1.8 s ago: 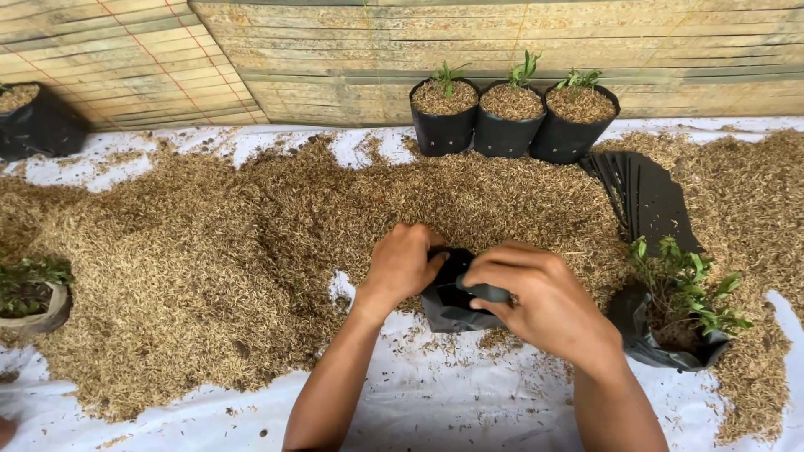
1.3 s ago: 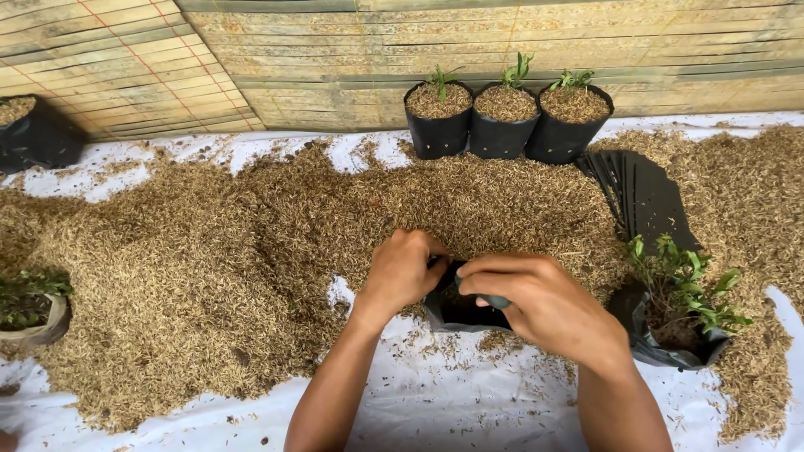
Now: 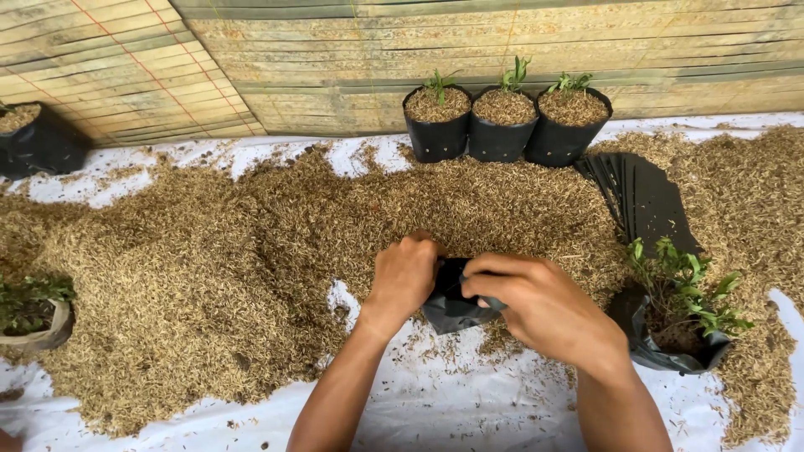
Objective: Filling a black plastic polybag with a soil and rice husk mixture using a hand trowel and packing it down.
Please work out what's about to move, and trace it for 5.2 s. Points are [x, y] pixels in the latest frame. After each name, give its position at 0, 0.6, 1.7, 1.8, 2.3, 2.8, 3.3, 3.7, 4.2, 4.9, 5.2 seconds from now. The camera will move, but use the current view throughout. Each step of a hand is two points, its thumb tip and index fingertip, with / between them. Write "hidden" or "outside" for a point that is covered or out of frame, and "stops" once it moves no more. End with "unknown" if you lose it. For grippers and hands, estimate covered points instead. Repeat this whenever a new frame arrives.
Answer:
open black plastic polybag: [452, 301] [474, 288] [451, 303] [450, 306] [449, 303] [452, 300] [450, 303] [448, 305] [453, 305] stops
dark hand trowel: [477, 294] [508, 271] [468, 282] [461, 287] [457, 285] [474, 289] [466, 291] [461, 294] [471, 287] [470, 285] [472, 278]
left hand: [429, 254]/[437, 252] [476, 330]/[478, 304] [433, 258]/[437, 257] [433, 259]/[439, 254] [426, 263]/[434, 263] [422, 269]/[426, 265] [427, 263]/[430, 266] [430, 261]/[433, 265] [433, 260]/[438, 259] [438, 265]/[439, 259] [438, 269]/[440, 265]
right hand: [523, 296]/[470, 293] [524, 281]/[505, 251] [495, 287]/[442, 264] [486, 290]/[433, 267] [481, 281]/[426, 269] [496, 281]/[442, 266] [486, 288]/[438, 277] [481, 292]/[432, 281] [492, 288]/[444, 268] [496, 294]/[450, 270] [497, 286]/[454, 269]

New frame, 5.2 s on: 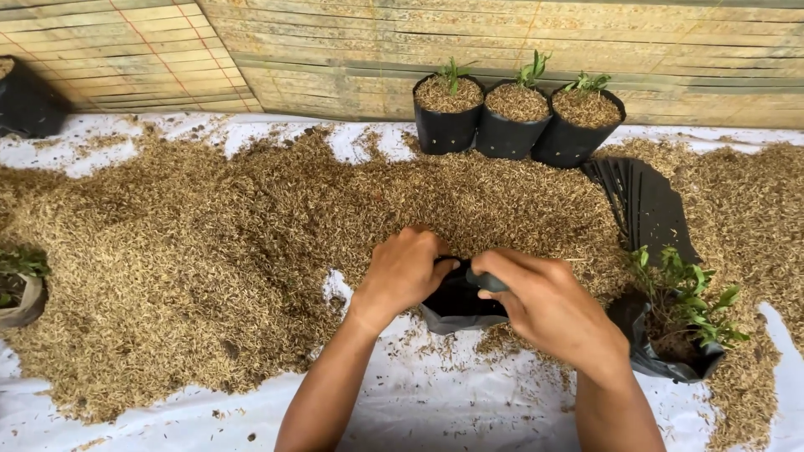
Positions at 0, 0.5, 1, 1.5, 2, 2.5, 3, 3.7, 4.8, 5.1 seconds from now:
open black plastic polybag: [457, 301] [458, 300] [450, 303] [459, 302] [457, 301] [465, 302] [474, 300] [473, 299] [472, 302] [464, 311]
dark hand trowel: [481, 280] [483, 290] [470, 294] [482, 289] [486, 297] [501, 301] [565, 231] [501, 236] [563, 261] [542, 290]
left hand: [441, 267]/[443, 263] [444, 258]/[447, 258] [447, 258]/[449, 257] [443, 257]/[450, 255] [444, 261]/[449, 255] [449, 258]/[451, 253] [453, 262]/[451, 258] [453, 266]/[452, 260] [452, 260]/[452, 246] [452, 254]/[451, 249]
right hand: [506, 289]/[464, 269] [509, 298]/[470, 279] [492, 294]/[442, 273] [505, 287]/[455, 265] [513, 302]/[460, 275] [519, 311]/[495, 293] [594, 232]/[600, 229] [522, 245]/[516, 235] [600, 269]/[601, 253] [575, 292]/[571, 282]

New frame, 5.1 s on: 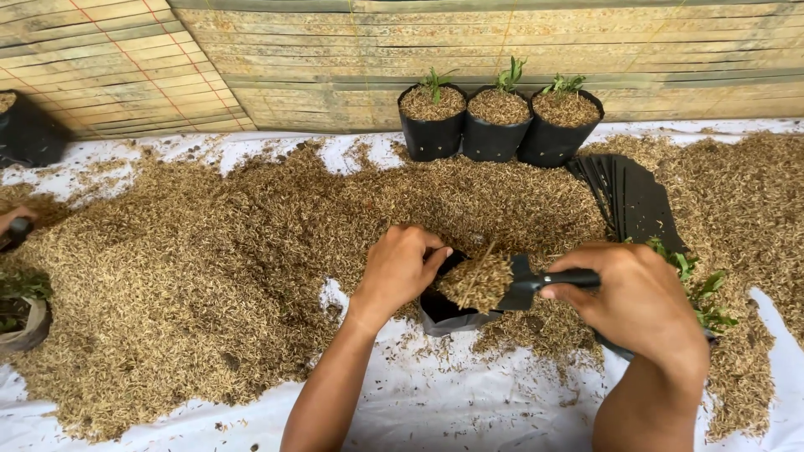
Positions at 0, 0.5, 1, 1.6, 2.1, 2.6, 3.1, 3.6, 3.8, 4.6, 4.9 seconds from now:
dark hand trowel: [525, 281] [511, 279] [515, 280] [520, 285] [526, 287] [536, 290] [484, 280] [472, 298] [488, 319] [487, 291] [476, 286]
right hand: [556, 280]/[553, 272] [537, 284]/[534, 265] [544, 286]/[542, 271] [552, 286]/[550, 280] [561, 293]/[561, 278] [577, 295]/[586, 297] [507, 282]/[496, 277] [482, 297]/[456, 297] [502, 318]/[472, 320] [505, 288]/[467, 287] [497, 286]/[460, 284]

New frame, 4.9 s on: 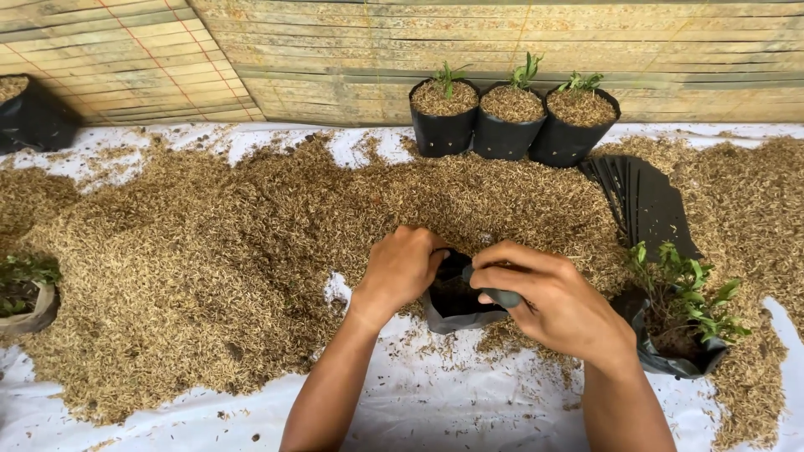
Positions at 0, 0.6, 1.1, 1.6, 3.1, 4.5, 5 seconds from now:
dark hand trowel: [487, 289] [480, 286] [481, 296] [486, 287] [509, 240] [538, 279] [540, 276]
left hand: [435, 256]/[441, 257] [440, 259]/[446, 256] [448, 259]/[457, 261] [450, 261]/[457, 259] [407, 236]/[405, 237] [447, 249]/[452, 247] [447, 251]/[452, 247]
right hand: [509, 290]/[472, 286] [496, 287]/[457, 280] [496, 293]/[456, 287] [503, 286]/[462, 271] [552, 250]/[540, 242] [575, 289]/[572, 274] [581, 284]/[577, 271]

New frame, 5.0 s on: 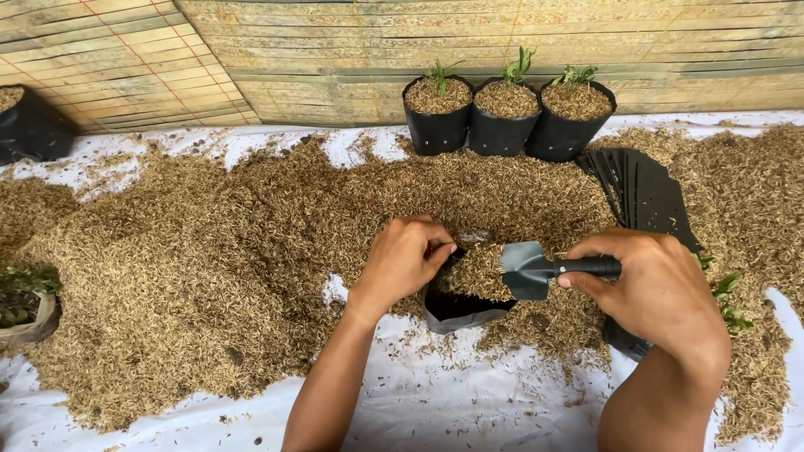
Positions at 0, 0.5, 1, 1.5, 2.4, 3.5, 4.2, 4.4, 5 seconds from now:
dark hand trowel: [535, 270] [536, 266] [551, 232] [466, 231] [529, 228] [469, 278] [461, 277] [466, 271] [481, 269]
left hand: [443, 248]/[447, 243] [445, 247]/[448, 243] [433, 227]/[433, 234] [405, 228]/[410, 230] [455, 243]/[457, 243] [424, 261]/[432, 252] [439, 254]/[452, 249] [441, 255]/[455, 252] [464, 253]/[477, 253]
right hand: [577, 277]/[572, 263] [578, 276]/[572, 257] [609, 235]/[605, 227] [490, 239]/[488, 232] [560, 233]/[561, 211] [462, 275]/[447, 273] [465, 273]/[457, 274] [475, 269]/[466, 269] [485, 266]/[479, 268]

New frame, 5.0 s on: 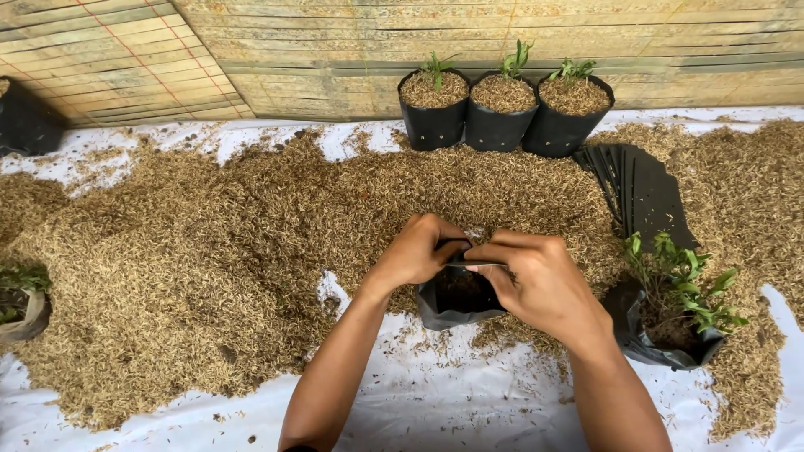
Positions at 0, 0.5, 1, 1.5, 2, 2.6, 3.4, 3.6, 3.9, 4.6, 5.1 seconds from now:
open black plastic polybag: [456, 293] [456, 294] [464, 283] [462, 289] [453, 279] [455, 299] [444, 306] [445, 307] [441, 304] [444, 298] [445, 294]
dark hand trowel: [475, 264] [476, 268] [493, 256] [472, 265] [474, 268] [473, 269] [444, 285] [448, 281] [459, 268] [449, 264] [477, 262]
left hand: [458, 248]/[471, 248] [468, 249]/[482, 248] [480, 310]/[469, 299] [471, 305]/[470, 305] [476, 305]/[471, 307] [424, 314]/[421, 311] [420, 313]/[417, 311] [423, 327]/[420, 316] [375, 245]/[406, 252] [387, 243]/[440, 242] [401, 230]/[463, 233]
right hand: [479, 261]/[472, 263] [482, 267]/[477, 265] [493, 261]/[489, 256] [481, 272]/[475, 270] [483, 274]/[480, 272] [477, 268]/[476, 266] [447, 291]/[453, 296] [453, 287]/[459, 290] [459, 271]/[460, 272] [448, 263]/[454, 264] [484, 261]/[487, 263]

